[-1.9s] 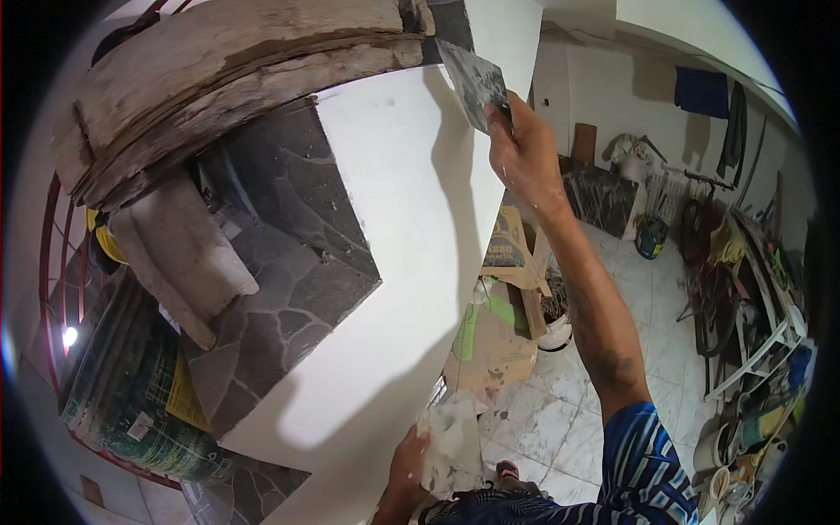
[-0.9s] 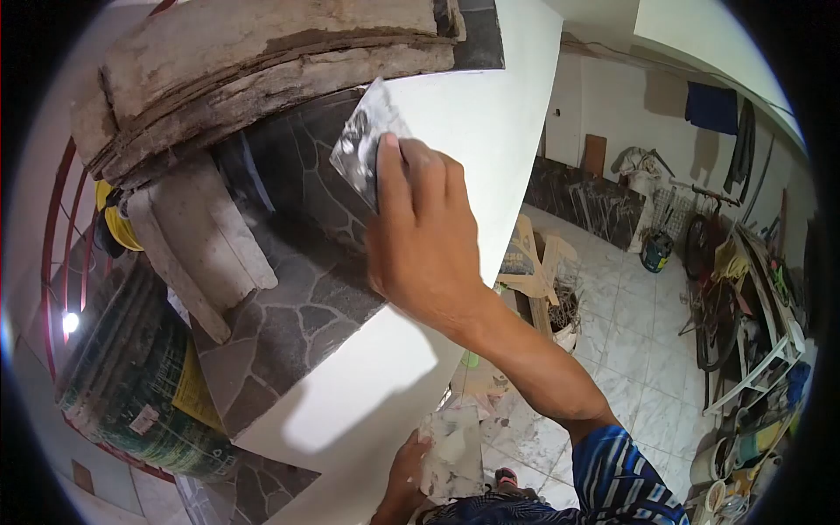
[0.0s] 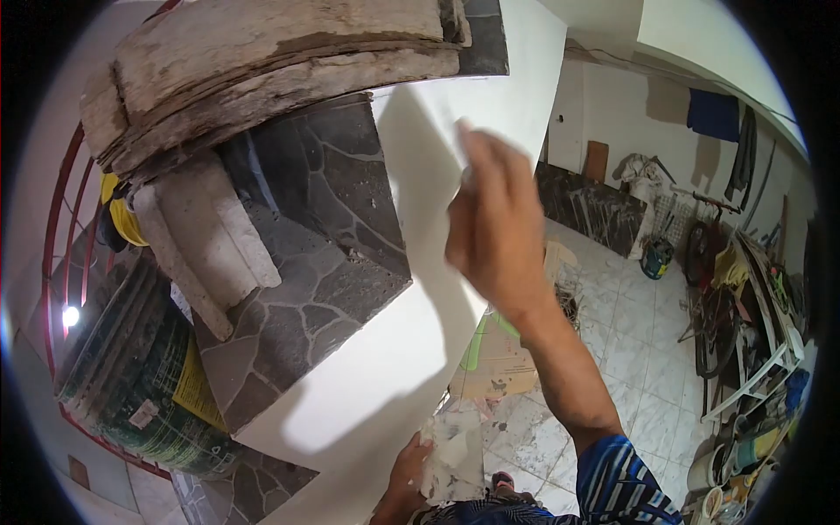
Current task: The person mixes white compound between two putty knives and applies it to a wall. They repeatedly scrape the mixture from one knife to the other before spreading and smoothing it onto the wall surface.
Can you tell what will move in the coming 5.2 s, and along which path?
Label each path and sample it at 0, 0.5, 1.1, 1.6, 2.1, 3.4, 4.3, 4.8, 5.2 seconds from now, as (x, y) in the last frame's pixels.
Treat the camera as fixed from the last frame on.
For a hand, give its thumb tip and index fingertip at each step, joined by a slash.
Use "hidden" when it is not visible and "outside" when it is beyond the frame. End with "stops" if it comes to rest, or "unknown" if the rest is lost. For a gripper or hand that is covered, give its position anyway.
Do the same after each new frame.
metal putty knife with black grip: (459, 136) (334, 146) (476, 102) (463, 157) (439, 161) (506, 144) (529, 171) (505, 185) (513, 178)
wide putty knife coated in white compound: (453, 454) (450, 458) (444, 461) (449, 458) (452, 458) (450, 458) (461, 447) (471, 437) (474, 433)
left hand: (432, 441)/(444, 428) (428, 443)/(441, 430) (423, 447)/(435, 434) (435, 447)/(442, 432) (433, 452)/(439, 432) (431, 447)/(441, 430) (441, 433)/(449, 416) (451, 423)/(459, 411) (453, 419)/(463, 409)
right hand: (477, 193)/(464, 125) (374, 212)/(364, 135) (464, 146)/(483, 110) (480, 241)/(478, 178) (453, 215)/(456, 159) (503, 177)/(507, 155) (527, 198)/(532, 179) (512, 229)/(521, 187) (518, 215)/(521, 182)

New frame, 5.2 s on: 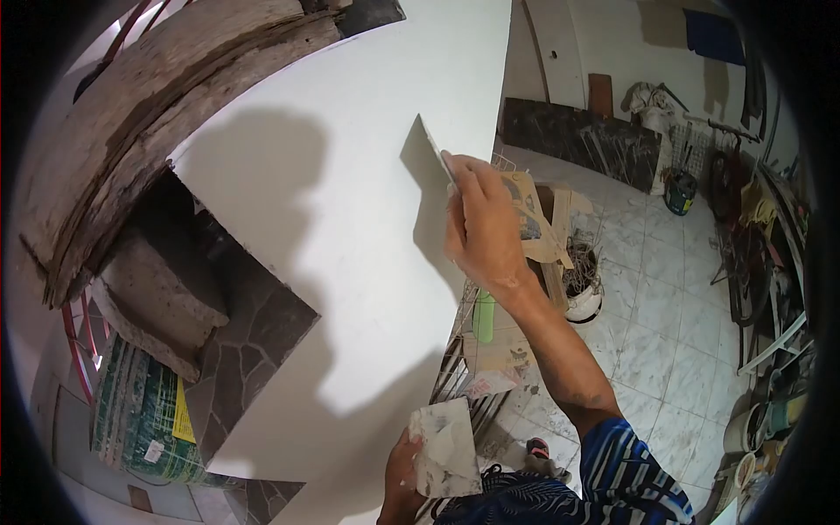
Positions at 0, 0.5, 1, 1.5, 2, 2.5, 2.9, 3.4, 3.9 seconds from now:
metal putty knife with black grip: (438, 152) (457, 152) (418, 179) (448, 175) (449, 180) (448, 183) (452, 191) (449, 187) (445, 186)
right hand: (456, 198)/(449, 155) (464, 197)/(466, 155) (451, 224)/(432, 175) (466, 207)/(463, 182) (465, 199)/(467, 197) (461, 199)/(459, 196) (472, 200)/(462, 192) (465, 195)/(457, 185) (462, 197)/(451, 188)

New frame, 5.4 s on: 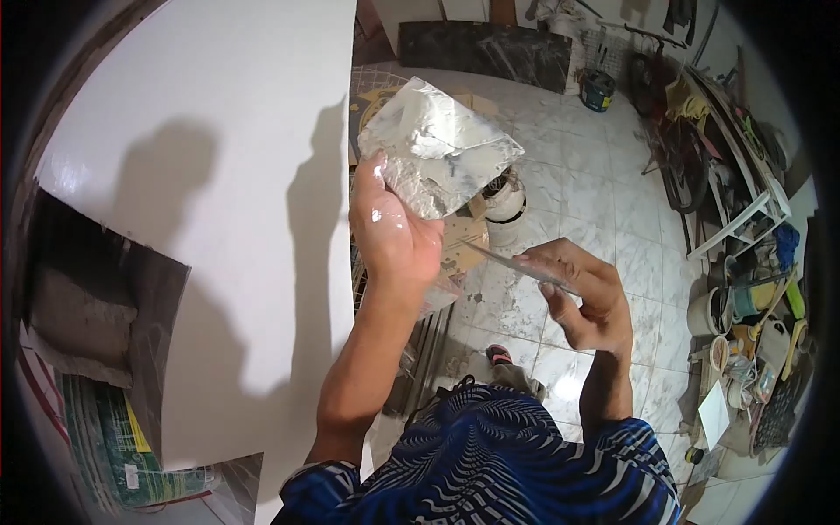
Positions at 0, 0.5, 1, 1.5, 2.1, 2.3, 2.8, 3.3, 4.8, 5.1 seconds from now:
metal putty knife with black grip: (520, 266) (471, 293) (447, 104) (285, 16) (272, 63) (309, 34) (271, 111) (274, 29) (243, 11) (244, 46)
wide putty knife coated in white compound: (438, 147) (408, 152) (354, 273) (362, 394) (357, 397) (358, 399) (358, 393) (360, 395) (363, 387) (361, 383)
left hand: (376, 151)/(397, 133) (344, 162)/(370, 137) (289, 293)/(303, 243) (316, 393)/(326, 361) (313, 397)/(329, 367) (317, 398)/(326, 366) (321, 395)/(327, 362) (316, 393)/(324, 365) (319, 391)/(324, 355) (319, 387)/(322, 351)
right hand: (551, 295)/(524, 262) (509, 322)/(468, 283) (470, 149)/(459, 122) (288, 50)/(294, 15) (293, 114)/(277, 72) (308, 68)/(316, 49) (311, 150)/(269, 104) (310, 65)/(278, 19) (294, 26)/outside (286, 70)/(252, 30)

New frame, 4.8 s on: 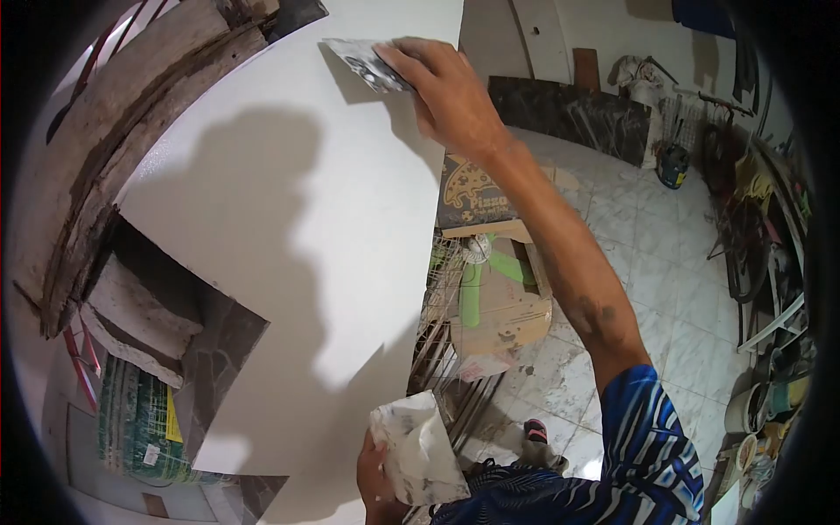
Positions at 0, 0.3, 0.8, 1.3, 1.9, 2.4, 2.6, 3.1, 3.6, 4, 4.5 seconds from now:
metal putty knife with black grip: (367, 63) (365, 100) (420, 138) (367, 165) (336, 18) (275, 124) (348, 72) (263, 140) (348, 68) (227, 259) (296, 76)
wide putty knife coated in white compound: (420, 449) (420, 445) (445, 434) (442, 430) (430, 443) (412, 445) (408, 444) (398, 447) (392, 455) (387, 459) (381, 468)
left hand: (380, 444)/(389, 411) (381, 442)/(389, 408) (407, 429)/(415, 400) (408, 426)/(413, 397) (395, 439)/(395, 412) (376, 438)/(384, 410) (375, 438)/(385, 409) (369, 443)/(377, 413) (359, 445)/(372, 420) (355, 448)/(369, 427) (348, 455)/(365, 434)
right hand: (418, 91)/(383, 51) (404, 134)/(376, 85) (453, 185)/(440, 135) (396, 199)/(383, 151) (383, 49)/(349, 7) (325, 155)/(283, 109) (370, 108)/(350, 59) (312, 186)/(275, 129) (352, 124)/(360, 79) (286, 280)/(219, 245) (317, 135)/(313, 88)

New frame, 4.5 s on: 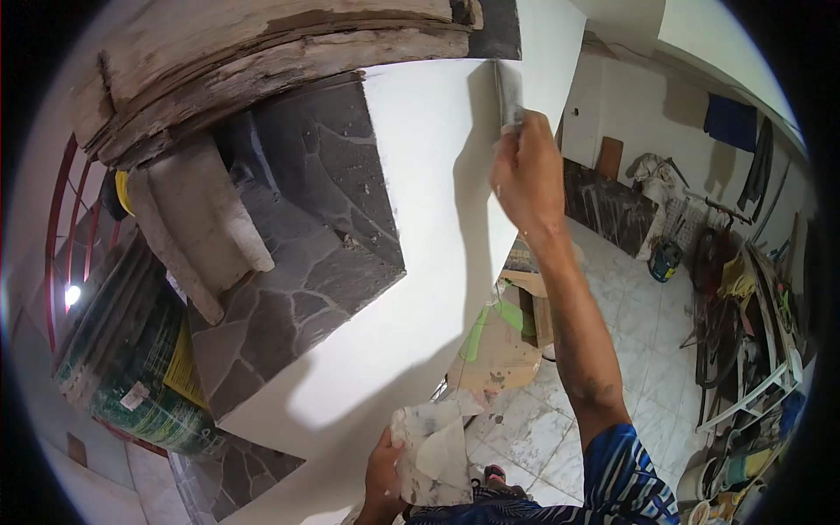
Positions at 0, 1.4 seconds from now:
metal putty knife with black grip: (508, 97) (488, 364)
wide putty knife coated in white compound: (432, 453) (408, 482)
left hand: (401, 437)/(418, 418) (382, 468)/(397, 448)
right hand: (505, 145)/(512, 112) (483, 398)/(482, 372)

